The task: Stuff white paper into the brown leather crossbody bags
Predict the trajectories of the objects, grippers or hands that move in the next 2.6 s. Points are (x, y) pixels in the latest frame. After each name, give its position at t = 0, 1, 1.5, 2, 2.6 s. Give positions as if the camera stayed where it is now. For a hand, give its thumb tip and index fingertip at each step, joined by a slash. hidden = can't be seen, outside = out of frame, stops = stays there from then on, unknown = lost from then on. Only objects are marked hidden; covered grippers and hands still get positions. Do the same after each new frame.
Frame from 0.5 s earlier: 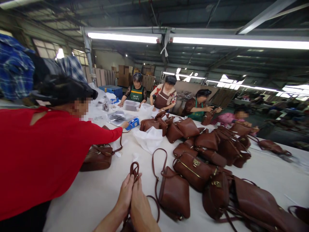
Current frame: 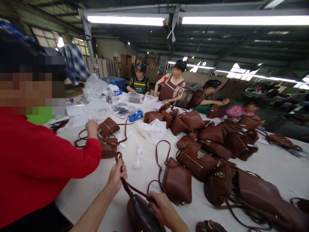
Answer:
brown leather crossbody bag: (144, 216) (140, 214) (142, 212) (137, 214) (144, 213)
left hand: (123, 157)/(123, 163) (142, 168)/(141, 173) (142, 170)/(137, 170) (145, 166)/(141, 171) (138, 159)/(135, 165)
right hand: (153, 205)/(149, 204) (147, 167)/(149, 169) (167, 170)/(167, 178) (142, 183)/(140, 173) (156, 188)/(150, 188)

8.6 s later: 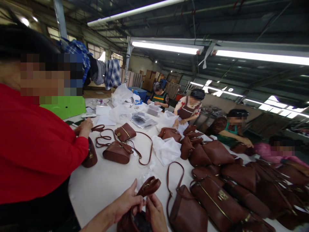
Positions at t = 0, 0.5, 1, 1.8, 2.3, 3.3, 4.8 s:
brown leather crossbody bag: (135, 223) (136, 215) (134, 221) (138, 226) (143, 231) (144, 230) (155, 230)
white paper strip: (144, 208) (143, 197) (143, 198) (145, 195) (146, 202) (149, 199) (155, 197)
left hand: (143, 202)/(135, 182) (145, 196)/(144, 191) (144, 193)/(141, 202) (152, 203)/(151, 210) (145, 211)/(148, 220) (146, 208)/(153, 210) (156, 206)/(156, 209)
right hand: (146, 196)/(143, 194) (146, 195)/(143, 192) (145, 196)/(145, 201) (146, 200)/(142, 207) (146, 197)/(149, 199) (150, 194)/(152, 197) (155, 184)/(154, 188)

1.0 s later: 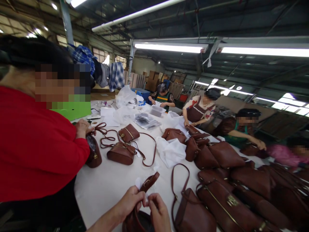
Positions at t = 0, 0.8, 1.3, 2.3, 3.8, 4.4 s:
brown leather crossbody bag: (138, 223) (141, 228) outside outside outside (161, 228)
white paper strip: (146, 200) (149, 197) (149, 204) (153, 201) (158, 200) (148, 188)
left hand: (147, 195)/(144, 203) (156, 205)/(154, 212) (148, 214)/(151, 222) (149, 210)/(156, 213) (159, 209)/(159, 212) (159, 201)/(160, 206)
right hand: (148, 198)/(148, 203) (149, 202)/(146, 209) (149, 199)/(152, 201) (153, 196)/(155, 199) (158, 186)/(157, 190) (181, 212)/(179, 215)

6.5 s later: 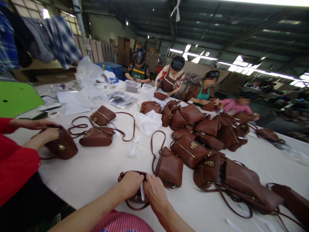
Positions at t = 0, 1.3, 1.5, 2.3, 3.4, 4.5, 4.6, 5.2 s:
brown leather crossbody bag: (137, 191) (136, 191) (139, 195) (151, 195) (149, 193) (153, 196) (155, 195) (158, 196)
white paper strip: (142, 191) hidden hidden hidden hidden (160, 194) (160, 192) (161, 191)
left hand: (141, 183)/(142, 184) (129, 185)/(133, 176) (134, 184)/(136, 185) (143, 187)/(143, 188) (141, 192)/(142, 191) (142, 188)/(149, 182) (143, 187)/(151, 185) (150, 197)/(156, 192)
right hand: (147, 186)/(144, 186) (139, 181)/(136, 178) (146, 184)/(142, 186) (156, 192)/(144, 180) (148, 190)/(149, 192) (161, 211)/(162, 205) (162, 207)/(162, 204) (167, 199)/(164, 200)

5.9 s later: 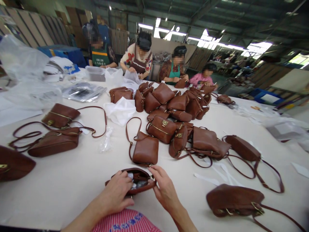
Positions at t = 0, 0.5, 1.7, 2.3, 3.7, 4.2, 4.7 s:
brown leather crossbody bag: (135, 182) (131, 186) (125, 187) (124, 186) (131, 180) (123, 182) (117, 184)
white paper strip: (130, 176) (126, 176) (119, 171) (122, 173) hidden hidden hidden
left hand: (134, 205)/(135, 191) (135, 206)/(140, 190) (132, 183)/(133, 186) (124, 189)/(128, 177) (113, 173)/(115, 174) (111, 171)/(113, 171) (109, 174)/(111, 172)
right hand: (151, 183)/(146, 170) (148, 183)/(146, 183) (139, 187)/(135, 182) (137, 188)/(135, 181) (149, 184)/(142, 176) (123, 179)/(117, 173) (118, 174)/(114, 177)

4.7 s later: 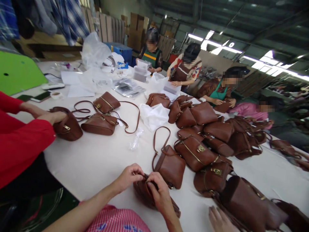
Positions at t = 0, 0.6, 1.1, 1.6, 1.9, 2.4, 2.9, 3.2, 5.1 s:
left hand: (142, 179)/(143, 176) (142, 185)/(142, 183) (146, 185)/(147, 181) (144, 189)/(147, 184) (146, 187)/(149, 183) (139, 185)/(142, 181) (136, 193)/(137, 187) (139, 193)/(147, 185) unknown
right hand: (150, 183)/(147, 185) (150, 183)/(148, 188) (153, 184)/(153, 190) (152, 186)/(152, 192) (153, 185)/(153, 190) (153, 184)/(152, 190) (151, 187)/(151, 191) (150, 187)/(150, 191) unknown

